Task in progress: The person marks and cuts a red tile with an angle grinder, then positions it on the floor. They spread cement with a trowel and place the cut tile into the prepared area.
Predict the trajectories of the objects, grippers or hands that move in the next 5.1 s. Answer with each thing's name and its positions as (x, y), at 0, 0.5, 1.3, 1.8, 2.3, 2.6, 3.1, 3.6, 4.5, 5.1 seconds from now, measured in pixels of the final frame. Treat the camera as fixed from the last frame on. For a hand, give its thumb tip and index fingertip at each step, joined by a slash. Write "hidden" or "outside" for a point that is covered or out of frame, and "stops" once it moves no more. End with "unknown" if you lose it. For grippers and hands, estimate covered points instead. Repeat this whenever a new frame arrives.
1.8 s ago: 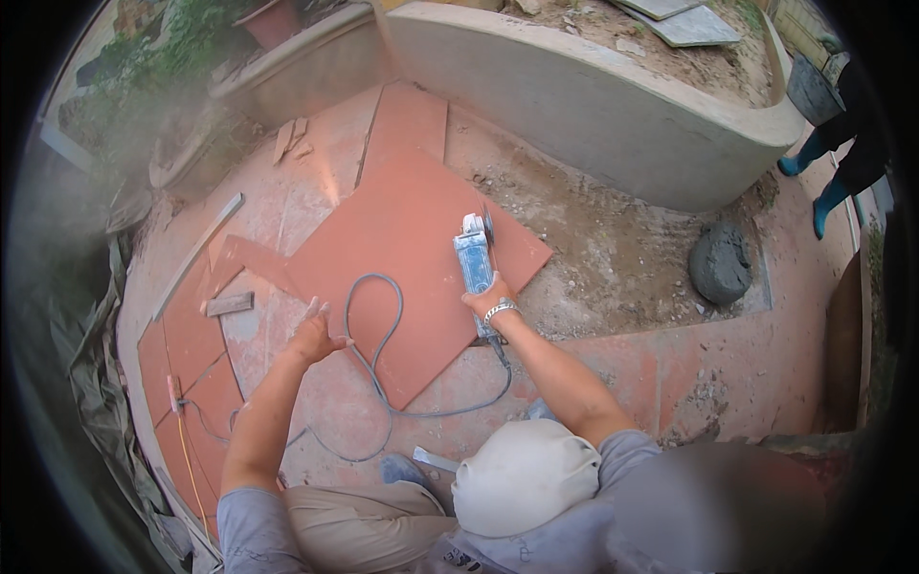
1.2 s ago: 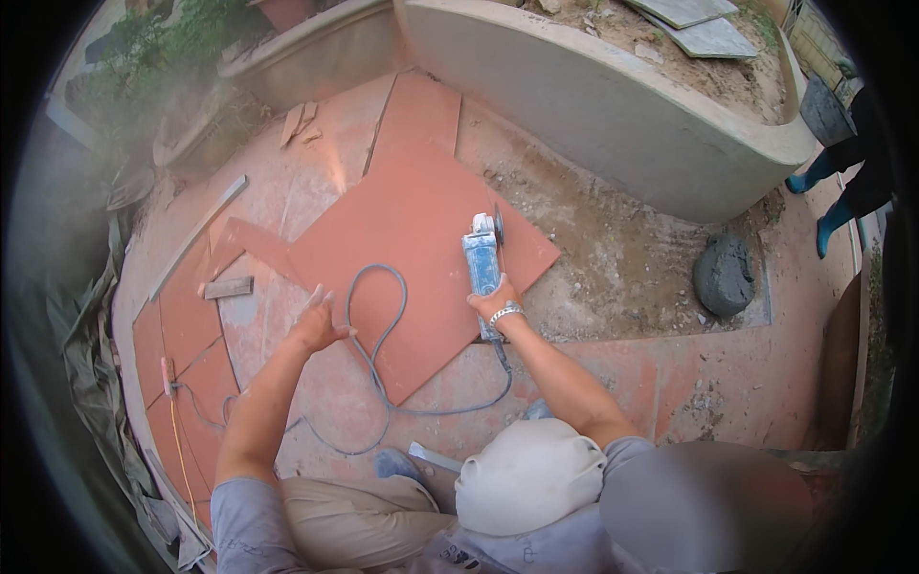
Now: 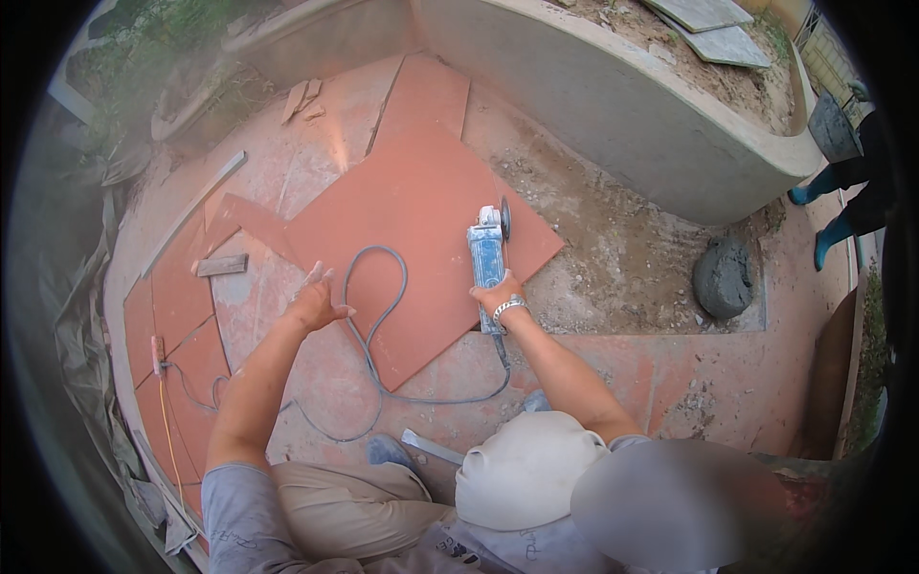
blue angle grinder: (488, 253) (488, 256) (490, 275) (491, 281) (490, 284) (491, 286) (491, 290) (493, 301) (494, 310) (493, 312)
right hand: (473, 290)/(499, 277) (475, 294)/(498, 281) (477, 315)/(506, 294) (478, 320)/(505, 300) (478, 323)/(505, 305) (478, 325)/(504, 308) (482, 330)/(504, 313) (484, 339)/(507, 322) (485, 348)/(511, 330) (485, 350)/(510, 332)

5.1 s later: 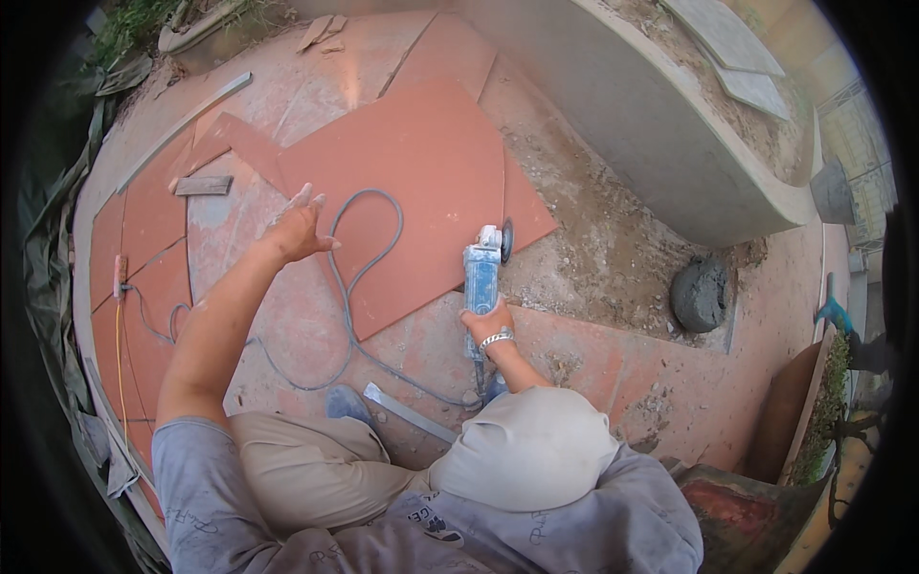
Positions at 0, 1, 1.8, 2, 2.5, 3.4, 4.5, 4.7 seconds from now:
blue angle grinder: (482, 276) (217, 173) (227, 271) stops
triangular red tile offcut: (526, 208) (526, 208) (526, 208) (526, 208) (524, 207) (637, 330) (642, 323) (642, 323)
left hand: (333, 249)/(317, 195) (280, 261)/(248, 210) (221, 304)/(219, 284) (237, 266)/(238, 245) (356, 274)/(355, 247) (299, 354)/(297, 351) (316, 248)/(313, 266) (328, 253)/(323, 273)
right hand: (464, 314)/(490, 301) (242, 192)/(260, 183) (263, 299)/(256, 266) (254, 299)/(248, 273) (521, 204)/(539, 200) (653, 326)/(655, 320) (480, 272)/(481, 281) (498, 259)/(495, 269)

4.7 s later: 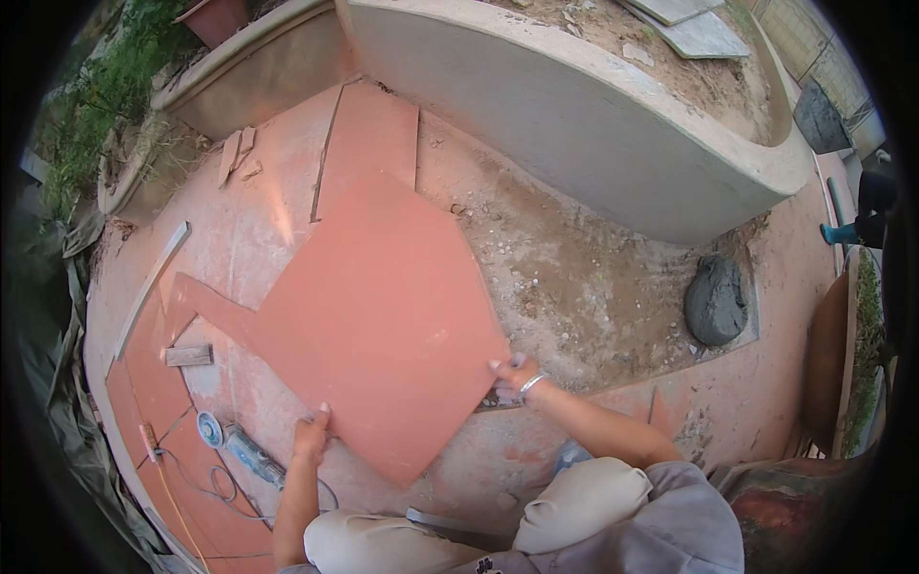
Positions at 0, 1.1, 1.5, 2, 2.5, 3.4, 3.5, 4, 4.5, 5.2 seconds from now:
large red tile: (385, 323) (464, 294) (490, 290) (535, 300) (525, 302) (530, 295) (524, 301) (512, 305) (528, 303) (550, 297)
left hand: (325, 402)/(330, 416) (357, 336)/(353, 332) (344, 303)/(336, 319) (417, 334)/(424, 344) (412, 333)/(420, 346) (412, 329)/(413, 342) (414, 331)/(410, 345) (423, 332)/(418, 340) (418, 335)/(404, 352) (415, 331)/(414, 348)
right hand: (492, 359)/(494, 363) (585, 304)/(569, 319) (593, 287)/(587, 304) (651, 301)/(645, 313) (641, 296)/(640, 310) (637, 287)/(641, 303) (638, 287)/(642, 304) (640, 282)/(640, 297) (637, 288)/(646, 300) (634, 289)/(634, 308)

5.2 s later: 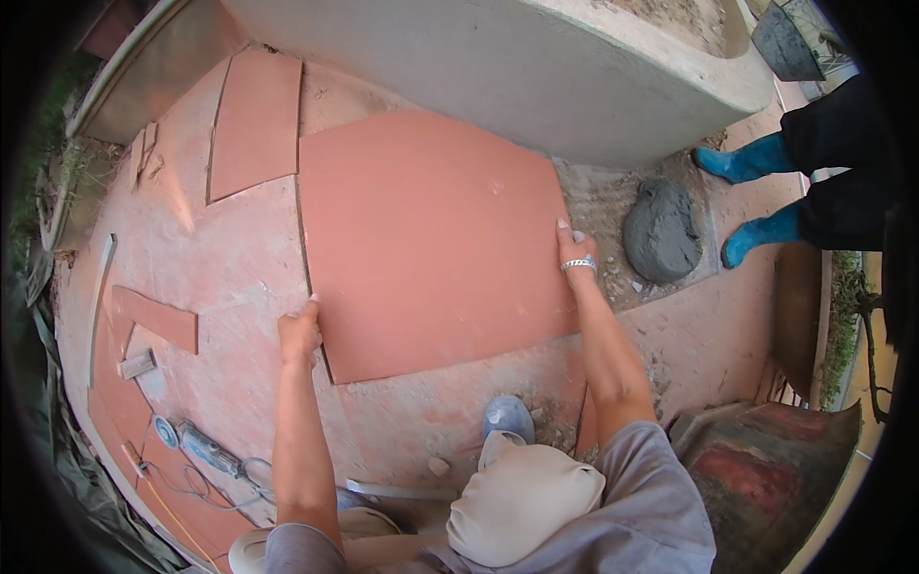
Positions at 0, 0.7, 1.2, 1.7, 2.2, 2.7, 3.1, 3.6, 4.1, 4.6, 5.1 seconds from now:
left hand: (315, 297)/(315, 316) (309, 301)/(317, 310) (320, 288)/(318, 313) (316, 278)/(322, 306) (328, 298)/(322, 311) (325, 294)/(306, 285) (327, 295)/(300, 271) (330, 299)/(306, 274) (338, 298)/(316, 274) (340, 295)/(320, 272) (332, 296)/(311, 273)
right hand: (560, 222)/(565, 242) (562, 221)/(568, 243) (563, 216)/(569, 236) (563, 220)/(578, 233) (559, 221)/(571, 234) (549, 225)/(562, 237) (547, 231)/(561, 246) (549, 236)/(563, 252) (565, 235)/(569, 251) (580, 232)/(580, 248) (581, 253)/(592, 260)

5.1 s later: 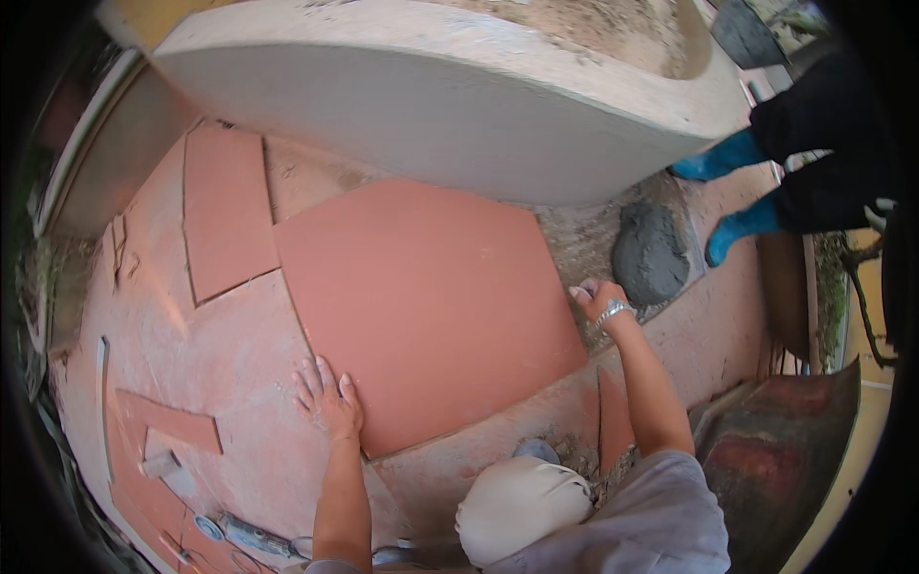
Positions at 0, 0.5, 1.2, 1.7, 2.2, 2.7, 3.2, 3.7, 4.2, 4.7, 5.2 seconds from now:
notched trowel with wooden handle: hidden (624, 493) (639, 488) (557, 496) (438, 487) (443, 506) stops
short silver metal strip: (427, 541) (427, 541) (427, 541) (427, 541) (427, 541) (417, 551) (465, 229) (429, 191) (422, 203) (423, 200) (431, 202)
left hand: (345, 379)/(318, 360) (328, 373)/(302, 354) (344, 383)/(318, 363) (344, 376)/(324, 358) (418, 549)/(417, 543) (372, 534)/(374, 531) (427, 375)/(382, 314) unknown
right hand: (577, 294)/(587, 296) (645, 433)/(653, 430) (639, 477)/(648, 471) (582, 378)/(582, 359) (486, 494)/(474, 478) (422, 529)/(411, 504) (482, 263)/(486, 250) (459, 208)/(459, 196) (453, 230)/(443, 206) (458, 224)/(444, 204) (457, 212)/(453, 214)

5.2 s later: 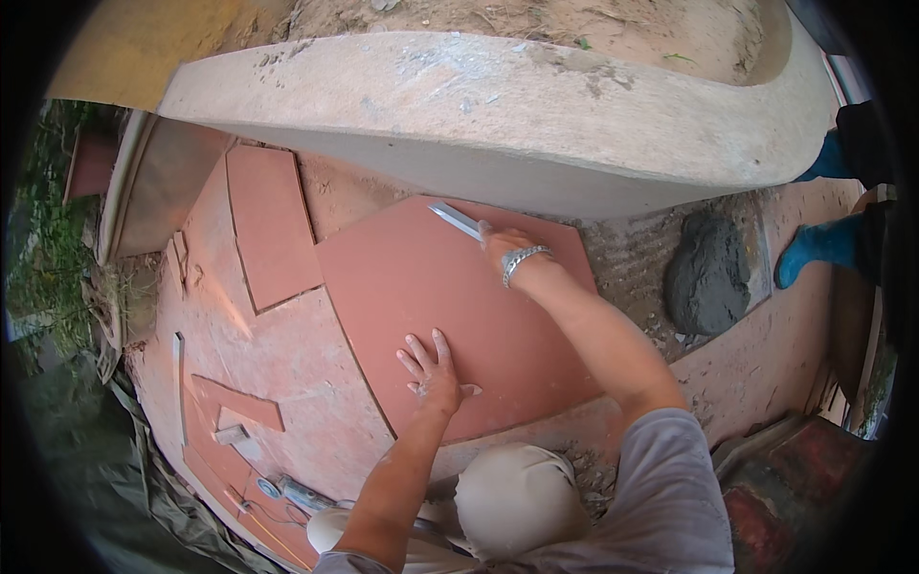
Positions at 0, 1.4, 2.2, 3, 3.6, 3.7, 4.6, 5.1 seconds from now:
large red tile: (454, 316) (454, 316) (454, 316) (473, 312) (443, 346) (419, 364) (319, 371) (311, 389)
short silver metal strip: (461, 222) (582, 248) hidden hidden hidden hidden hidden hidden
left hand: (478, 394)/(434, 334) (475, 394)/(429, 331) (479, 390)/(435, 328) (398, 408)/(380, 408) (342, 423)/(352, 422) (325, 437)/(337, 435) (294, 474)/(280, 473) (324, 494)/(321, 494)
right hand: (488, 233)/(490, 228) (617, 272)/(613, 257) (608, 363)/(623, 343) (624, 299)/(631, 302) (618, 332)/(635, 336) (599, 348)/(616, 349) (395, 400)/(420, 390) (398, 425)/(418, 420)

